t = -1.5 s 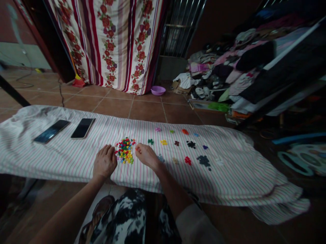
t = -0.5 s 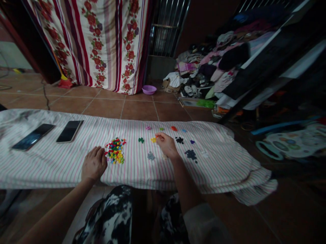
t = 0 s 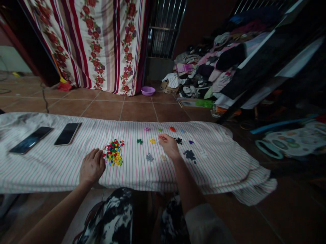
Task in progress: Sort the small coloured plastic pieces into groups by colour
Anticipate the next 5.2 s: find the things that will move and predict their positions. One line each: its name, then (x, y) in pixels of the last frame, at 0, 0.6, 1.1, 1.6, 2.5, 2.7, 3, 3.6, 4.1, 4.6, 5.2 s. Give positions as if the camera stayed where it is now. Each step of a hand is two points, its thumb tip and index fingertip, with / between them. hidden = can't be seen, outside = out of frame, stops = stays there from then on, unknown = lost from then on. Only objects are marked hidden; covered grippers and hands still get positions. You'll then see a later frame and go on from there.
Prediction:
small orange plastic piece: (160, 138) (160, 136) (174, 133) (177, 128) hidden hidden hidden hidden hidden hidden hidden
right hand: (160, 140)/(157, 137) (159, 139)/(157, 136) (173, 135)/(171, 133) (177, 129)/(175, 129) unknown

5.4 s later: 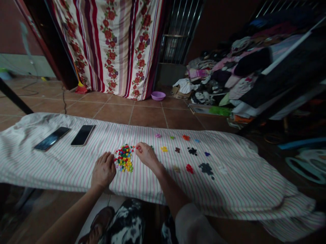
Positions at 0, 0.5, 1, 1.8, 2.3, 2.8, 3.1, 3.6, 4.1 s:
small red plastic piece: (137, 147) (137, 148) (139, 147) (187, 160) (186, 164) (186, 164) (186, 164) hidden hidden
right hand: (138, 150)/(135, 150) (138, 150)/(135, 150) (141, 150)/(137, 149) (191, 163)/(185, 161) (190, 167)/(183, 165) (192, 168)/(182, 165) (190, 165)/(182, 162) (161, 156)/(157, 157) (136, 151)/(132, 150)

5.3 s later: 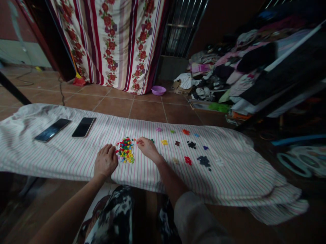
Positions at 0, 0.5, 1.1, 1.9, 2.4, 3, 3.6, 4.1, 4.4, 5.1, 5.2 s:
small red plastic piece: (138, 142) (157, 141) (189, 152) (186, 155) hidden hidden hidden hidden hidden hidden hidden
right hand: (139, 144)/(136, 144) (159, 144)/(156, 143) (192, 155)/(186, 154) (190, 157)/(184, 157) (177, 144)/(171, 142) (136, 141)/(132, 140) (129, 143)/(126, 142) (129, 142)/(126, 143) (128, 143)/(127, 144) (132, 140)/(127, 140) (134, 140)/(130, 140)

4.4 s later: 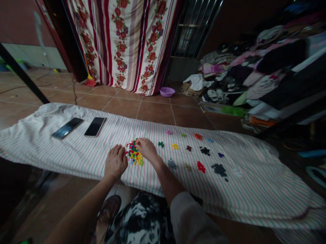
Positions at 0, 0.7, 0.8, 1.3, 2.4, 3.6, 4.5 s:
small yellow plastic piece: (136, 143) (138, 141) (142, 140) (166, 137) (178, 144) (173, 144) hidden
right hand: (137, 144)/(136, 146) (142, 142)/(137, 142) (144, 142)/(139, 141) (166, 141)/(162, 137) (180, 145)/(176, 143) (175, 143)/(170, 140) (144, 154)/(141, 154)

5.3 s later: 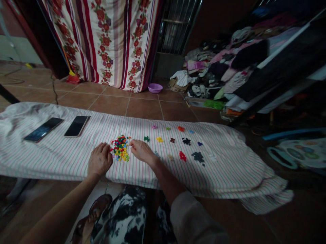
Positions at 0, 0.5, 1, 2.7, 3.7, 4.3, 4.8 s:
small white plastic piece: (130, 144) (138, 142) (177, 135) (194, 138) hidden hidden hidden
right hand: (133, 148)/(129, 147) (142, 146)/(136, 145) (179, 138)/(174, 134) (190, 138)/(187, 133) (129, 160)/(128, 154) (131, 154)/(127, 154) (131, 154)/(128, 154)

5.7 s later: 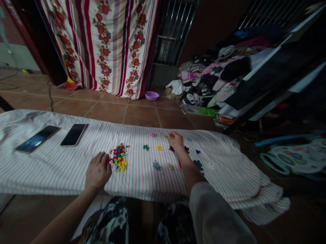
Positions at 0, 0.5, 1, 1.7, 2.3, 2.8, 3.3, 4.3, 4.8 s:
small light green plastic piece: hidden hidden hidden hidden (126, 167) (130, 162) (147, 152) (169, 137) (168, 137)

